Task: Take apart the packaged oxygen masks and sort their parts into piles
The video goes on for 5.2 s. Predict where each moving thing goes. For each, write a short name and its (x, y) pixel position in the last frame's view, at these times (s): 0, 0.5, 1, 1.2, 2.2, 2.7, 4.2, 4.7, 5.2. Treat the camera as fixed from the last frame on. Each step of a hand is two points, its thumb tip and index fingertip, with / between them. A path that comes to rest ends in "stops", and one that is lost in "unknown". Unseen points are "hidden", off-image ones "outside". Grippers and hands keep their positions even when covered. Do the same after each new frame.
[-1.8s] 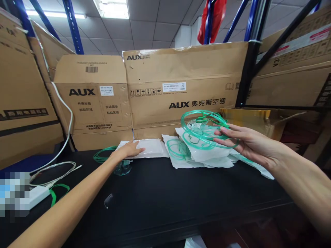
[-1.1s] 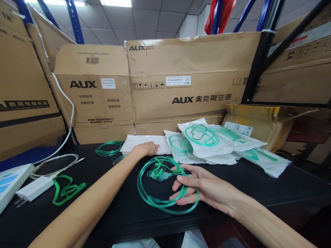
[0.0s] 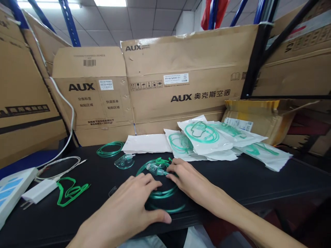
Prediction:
coiled green tubing: (164, 191) (171, 209) (167, 207) (167, 210) (170, 208) (165, 203) (172, 207) (166, 199) (169, 199)
clear green oxygen mask: (156, 169) (147, 176) (150, 181) (152, 182) (152, 194) (134, 197) (143, 176) stops
green elastic strap: (162, 163) (153, 166) (152, 175) (151, 177) (154, 191) (135, 189) (153, 166) stops
left hand: (170, 213)/(164, 186) (169, 215)/(170, 208) (163, 185)/(159, 176) (160, 189)/(158, 180) (149, 198)/(157, 190) (135, 198)/(144, 186) (183, 238)/(179, 233) (171, 222)/(176, 214) (157, 211)/(166, 216)
right hand: (170, 175)/(166, 174) (165, 177)/(164, 181) (162, 187)/(165, 187) (163, 188)/(166, 188) (165, 188)/(164, 198) (162, 185)/(167, 197) (204, 220)/(189, 213) (184, 209)/(183, 210) (187, 201)/(181, 200)

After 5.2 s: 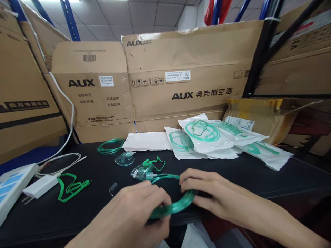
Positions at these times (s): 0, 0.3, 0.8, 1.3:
coiled green tubing: (170, 196) (156, 167) (116, 132) (105, 137)
left hand: (157, 207)/(166, 212) (145, 161)/(142, 159) (106, 135)/(104, 134) (97, 140)/(98, 137)
right hand: (187, 197)/(181, 197) (173, 160)/(180, 165) (128, 130)/(126, 131) (111, 141)/(111, 137)

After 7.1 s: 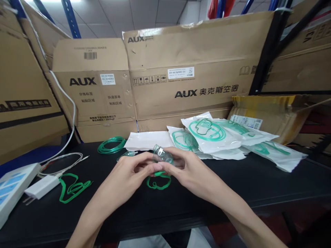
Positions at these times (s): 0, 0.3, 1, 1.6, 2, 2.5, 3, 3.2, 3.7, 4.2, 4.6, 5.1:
clear green oxygen mask: (163, 156) (169, 154) (166, 158) (167, 159) (172, 157) (188, 146) (177, 155) (175, 156) (171, 162) (163, 163) (161, 154) (161, 157)
green elastic strap: (159, 180) (162, 173) (158, 175) (154, 177) (152, 174) (150, 174) (161, 179) (162, 185) (85, 179) (79, 179) stops
small metal nose clip: (159, 150) (166, 147) (164, 151) (164, 153) (167, 152) hidden hidden hidden hidden (155, 161) (155, 153) (155, 157)
left hand: (160, 163)/(161, 168) (153, 162)/(154, 168) (159, 161)/(160, 164) (160, 164)/(160, 164) (159, 165)/(158, 172) (158, 170)/(157, 169) (156, 182)/(152, 180) (150, 176)/(151, 181) (91, 162)/(84, 162) (156, 156)/(156, 165) (154, 149)/(154, 166) (155, 155)/(160, 161)
right hand: (157, 164)/(151, 157) (165, 157)/(165, 146) (162, 164)/(156, 152) (164, 165)/(160, 152) (168, 161)/(166, 150) (180, 144)/(182, 137) (171, 157)/(170, 149) (169, 157)/(170, 149) (165, 164)/(164, 154) (157, 168)/(155, 153) (159, 157)/(155, 145) (159, 157)/(152, 148)

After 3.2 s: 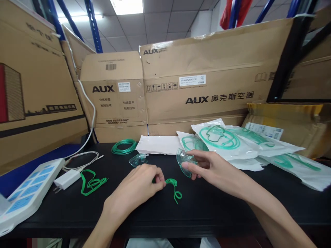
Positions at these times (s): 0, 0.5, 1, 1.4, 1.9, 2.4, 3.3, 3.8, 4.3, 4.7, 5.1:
clear green oxygen mask: (186, 162) (182, 167) (175, 167) (173, 158) (173, 161) (171, 167) (176, 164) (175, 167) (177, 170) (180, 172) (177, 170)
green elastic strap: (173, 188) (103, 176) stops
small metal nose clip: hidden hidden (166, 165) (167, 157) (168, 160) (168, 167) (172, 158) (172, 160) (174, 160) (173, 169) (168, 169)
left hand: (162, 179)/(162, 185) (108, 161)/(102, 161) (169, 160)/(167, 169) (167, 153)/(166, 170) (168, 159)/(172, 166) (168, 165)/(174, 164) (174, 163)/(175, 165) (173, 163)/(174, 167) (175, 165)/(174, 164) (177, 175)/(177, 163) (173, 175)/(173, 165)
right hand: (180, 162)/(180, 155) (177, 168)/(175, 159) (168, 172)/(167, 157) (171, 161)/(167, 149) (172, 161)/(164, 152) (172, 166)/(165, 154) (175, 160)/(169, 151) (175, 162)/(167, 154) (177, 161)/(167, 158) (176, 159)/(176, 163) (177, 176)/(172, 162)

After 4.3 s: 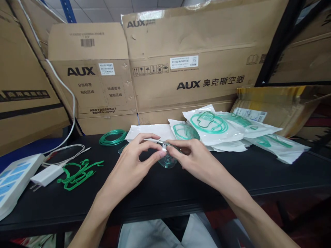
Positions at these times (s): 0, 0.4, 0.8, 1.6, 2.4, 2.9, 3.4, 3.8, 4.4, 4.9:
clear green oxygen mask: (168, 156) (170, 158) (167, 156) (164, 167) (154, 147) (132, 146) stops
small metal nose clip: (164, 146) (163, 155) (158, 156) (136, 162) (114, 182) stops
left hand: (165, 151)/(164, 151) (167, 161)/(167, 149) (163, 161)/(164, 151) (139, 164)/(138, 162) (122, 169)/(125, 156) (129, 151)/(130, 145) (129, 150)/(132, 139) (128, 150)/(133, 142) (125, 152)/(125, 137) (154, 173)/(158, 161)
right hand: (167, 147)/(157, 145) (166, 145)/(166, 149) (167, 162)/(163, 149) (167, 171)/(163, 162) (155, 149)/(155, 142) (137, 146)/(135, 137) (139, 149)/(131, 141) (144, 149)/(132, 143) (162, 141)/(155, 141) (238, 143)/(227, 136)

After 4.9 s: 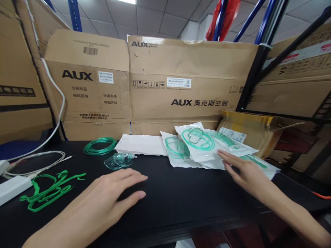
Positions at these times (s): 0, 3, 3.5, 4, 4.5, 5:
white plastic pouch: (200, 141) hidden (140, 143) (141, 143) (143, 144) (144, 144)
oxygen mask with green tubing and strap: (198, 138) (182, 190) (178, 193) (176, 196) (167, 196) (158, 197)
right hand: (223, 162)/(214, 154) (241, 208)/(205, 207) (231, 210)/(200, 212) (226, 212)/(196, 215) (210, 208)/(183, 207) (174, 188)/(164, 183)

